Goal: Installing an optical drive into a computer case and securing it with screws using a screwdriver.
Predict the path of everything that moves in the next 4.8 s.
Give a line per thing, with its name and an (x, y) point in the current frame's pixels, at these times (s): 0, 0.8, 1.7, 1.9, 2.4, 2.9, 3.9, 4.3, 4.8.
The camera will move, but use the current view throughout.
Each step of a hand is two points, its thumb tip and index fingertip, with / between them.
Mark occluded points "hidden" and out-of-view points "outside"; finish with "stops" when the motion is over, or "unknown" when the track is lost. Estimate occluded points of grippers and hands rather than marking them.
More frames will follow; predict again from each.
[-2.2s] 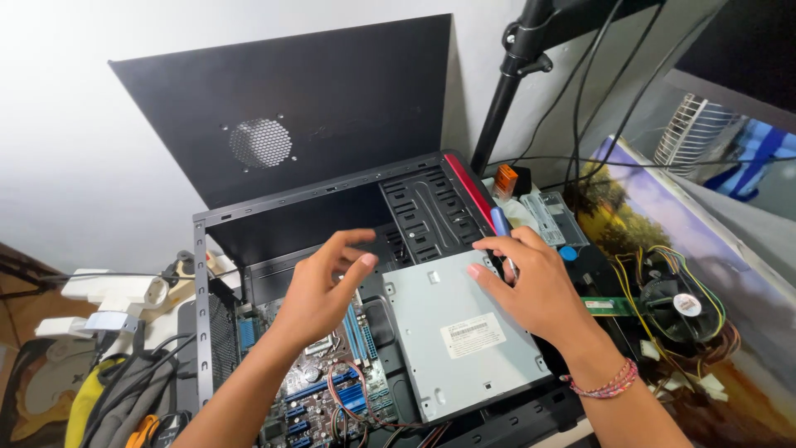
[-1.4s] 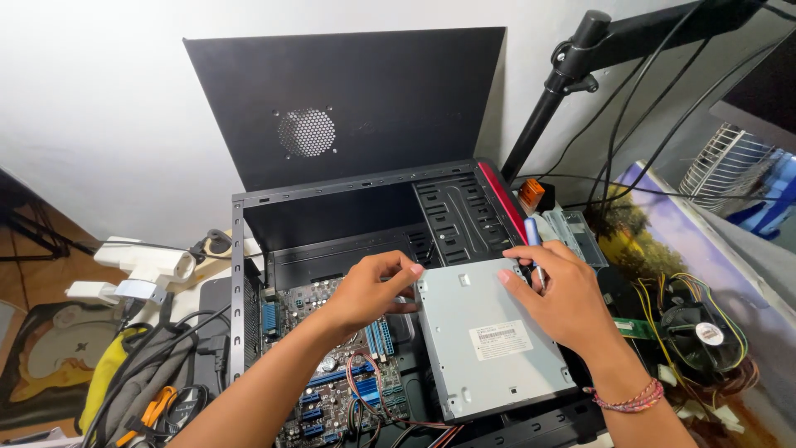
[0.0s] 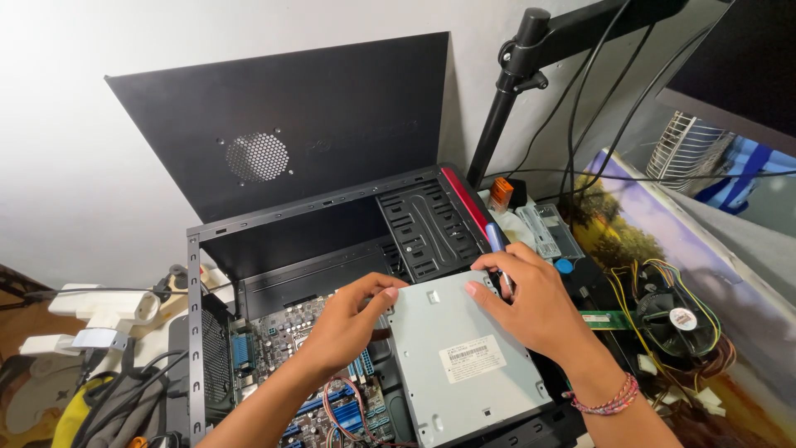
blue-handled screwdriver: (498, 251) (499, 247) (497, 249) (496, 249) (517, 251) (553, 308) (546, 308) (550, 308) (542, 301)
left hand: (393, 291)/(407, 291) (401, 287)/(421, 286) (402, 379)/(411, 277) (404, 378)/(413, 277) (405, 378)/(415, 277) (410, 382)/(419, 279) (419, 387)/(420, 275) (422, 379)/(421, 275) (420, 310)/(423, 277)
right hand: (469, 291)/(476, 270) (470, 287)/(477, 268) (470, 290)/(471, 265) (470, 290)/(471, 266) (491, 278)/(491, 262) (542, 322)/(527, 321) (534, 328)/(527, 326) (528, 327)/(526, 318) (521, 329)/(521, 310)

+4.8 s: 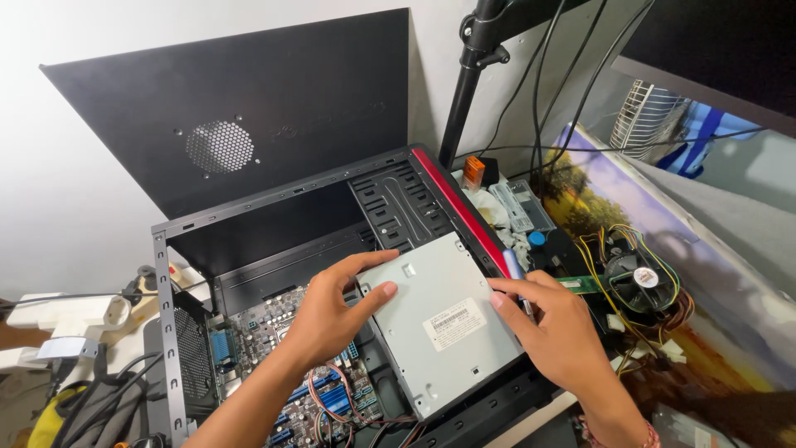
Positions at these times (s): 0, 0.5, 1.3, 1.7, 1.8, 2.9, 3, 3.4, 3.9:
silver optical drive: (440, 321) (443, 325) (444, 328) (445, 329) (445, 330) (444, 333) (443, 338) (443, 343) (444, 335)
blue-handled screwdriver: (514, 270) (518, 269) (508, 267) (517, 267) (519, 265) (419, 261) (386, 259) (369, 267) (408, 247)
left hand: (396, 288)/(398, 256) (402, 287)/(395, 262) (408, 294)/(398, 270) (409, 299)/(407, 262) (408, 298)/(407, 261) (400, 291)/(377, 271) (401, 294)/(374, 268) (400, 296)/(369, 269) (398, 297)/(377, 277)
right hand: (495, 298)/(494, 281) (489, 301)/(495, 281) (477, 313)/(482, 275) (496, 296)/(490, 276) (503, 291)/(492, 274) (418, 270)/(422, 254) (387, 265)/(390, 255) (370, 266)/(376, 262) (411, 231)/(410, 237)

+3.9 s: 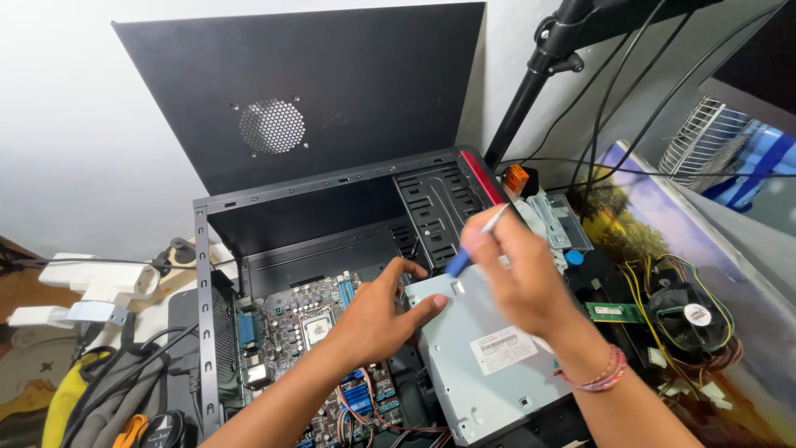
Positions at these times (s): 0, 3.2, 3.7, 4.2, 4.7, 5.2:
silver optical drive: (489, 348) hidden hidden (466, 323) (471, 316) (500, 337)
blue-handled screwdriver: (466, 253) (566, 207) (567, 205) (572, 201) (590, 199) (592, 193)
small metal screw: hidden hidden hidden hidden (570, 188) (559, 174)
right hand: (474, 237)/(468, 242) (582, 228)/(579, 215) (571, 211)/(578, 207) (582, 213)/(584, 210) (599, 206)/(607, 217) (607, 202)/(614, 208)

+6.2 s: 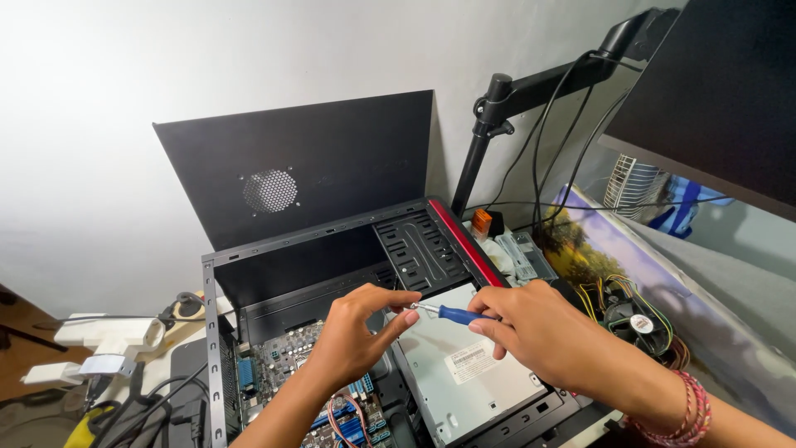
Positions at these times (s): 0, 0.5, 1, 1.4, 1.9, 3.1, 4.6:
blue-handled screwdriver: (456, 316) (462, 291) (408, 263) (424, 303) (427, 309) (432, 304) (418, 320)
small metal screw: (414, 306) (399, 295) hidden hidden hidden hidden hidden
left hand: (418, 316)/(416, 295) (395, 298)/(394, 293) (394, 300)/(376, 300) (390, 299)/(381, 300) (394, 305)/(380, 306) (392, 314)/(391, 334) (393, 314)/(398, 327)
right hand: (464, 324)/(465, 317) (471, 298)/(477, 291) (404, 271)/(400, 263) (397, 305)/(390, 286) (399, 315)/(389, 289) (406, 318)/(405, 304) (401, 329)/(399, 319)

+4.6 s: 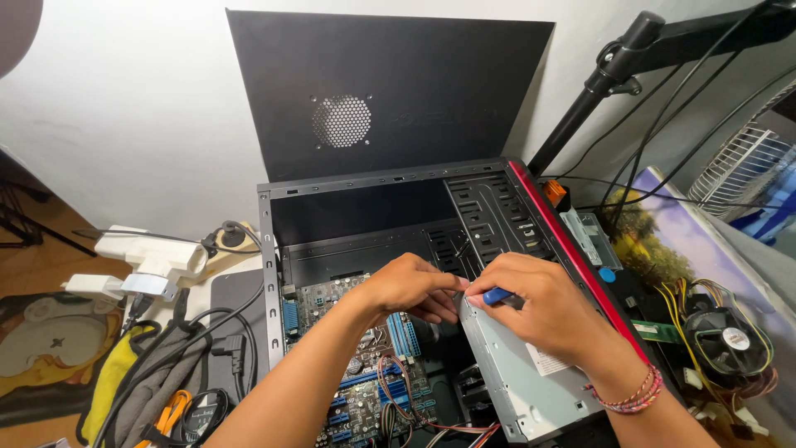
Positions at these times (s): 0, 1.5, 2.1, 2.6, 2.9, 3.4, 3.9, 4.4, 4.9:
blue-handled screwdriver: (500, 297) (494, 290) (495, 294) (485, 286) (503, 260) (512, 238) (498, 252) (497, 262) (494, 265)
left hand: (459, 283)/(457, 297) (461, 282)/(456, 301) (453, 280)/(457, 294) (456, 279)/(457, 297) (451, 278)/(454, 298) (460, 282)/(450, 305) (461, 282)/(457, 305) (450, 283)/(450, 309) (449, 284)/(448, 310)
right hand: (477, 304)/(477, 293) (471, 302)/(486, 295) (486, 301)/(482, 294) (467, 297)/(488, 290) (474, 274)/(506, 267) (498, 244)/(496, 255) (484, 274)/(485, 274) (488, 286)/(492, 280) (486, 289)/(491, 284)

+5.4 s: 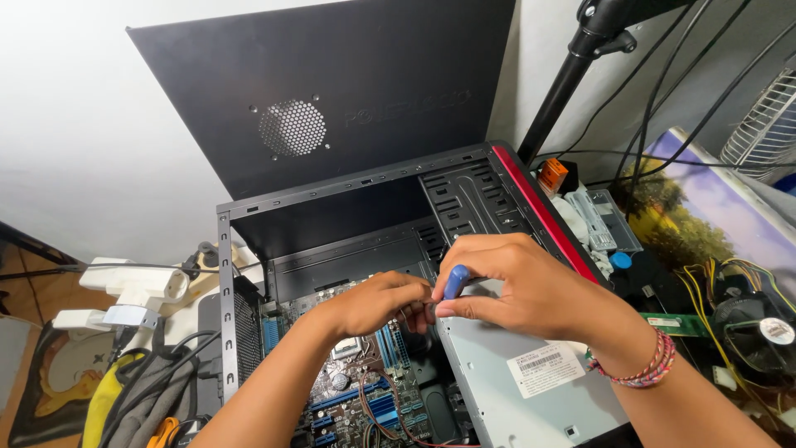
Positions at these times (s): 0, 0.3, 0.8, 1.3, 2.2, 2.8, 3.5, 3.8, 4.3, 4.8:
right hand: (443, 315)/(446, 297) (434, 310)/(430, 267) (443, 304)/(418, 264) (452, 307)/(448, 286) (419, 286)/(438, 281) (419, 299)/(434, 288) (429, 299)/(449, 292) (427, 286)/(449, 290) (435, 300)/(415, 258) (446, 310)/(446, 288)

